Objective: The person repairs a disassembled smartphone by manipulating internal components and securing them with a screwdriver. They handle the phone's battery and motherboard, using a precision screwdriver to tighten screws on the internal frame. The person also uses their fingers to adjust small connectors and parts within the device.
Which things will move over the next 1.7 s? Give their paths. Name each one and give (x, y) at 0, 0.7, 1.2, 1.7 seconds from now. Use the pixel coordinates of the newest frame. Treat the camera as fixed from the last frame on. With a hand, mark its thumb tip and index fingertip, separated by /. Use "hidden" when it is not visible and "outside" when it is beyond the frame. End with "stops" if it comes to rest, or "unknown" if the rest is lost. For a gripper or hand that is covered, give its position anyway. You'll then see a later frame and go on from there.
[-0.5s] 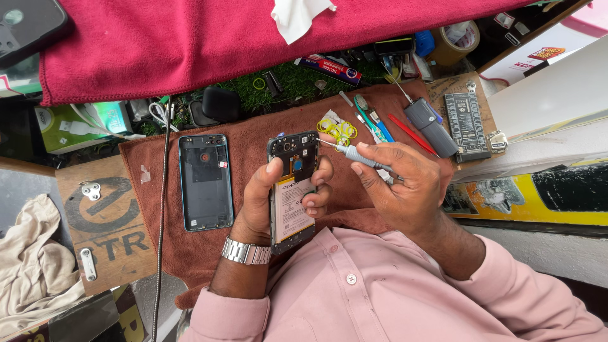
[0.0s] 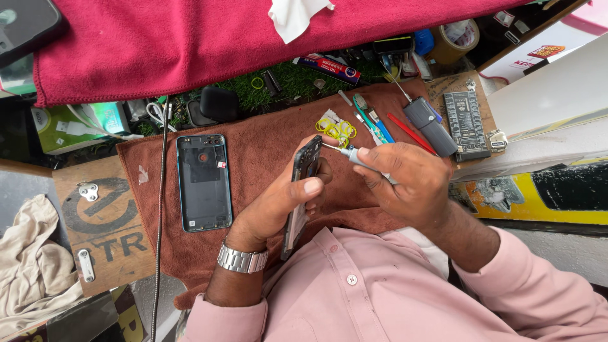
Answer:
opened smartphone with exposed battery: (301, 197) (290, 188) (290, 188) (294, 193)
light blue precision screwdriver: (361, 159) (355, 168) (354, 171) (351, 173)
left hand: (315, 187)/(333, 141) (268, 154)/(323, 149) (270, 156)/(320, 154) (293, 173)/(323, 157)
right hand: (356, 165)/(363, 151) (351, 179)/(353, 159) (351, 181)/(352, 163) (358, 181)/(346, 177)

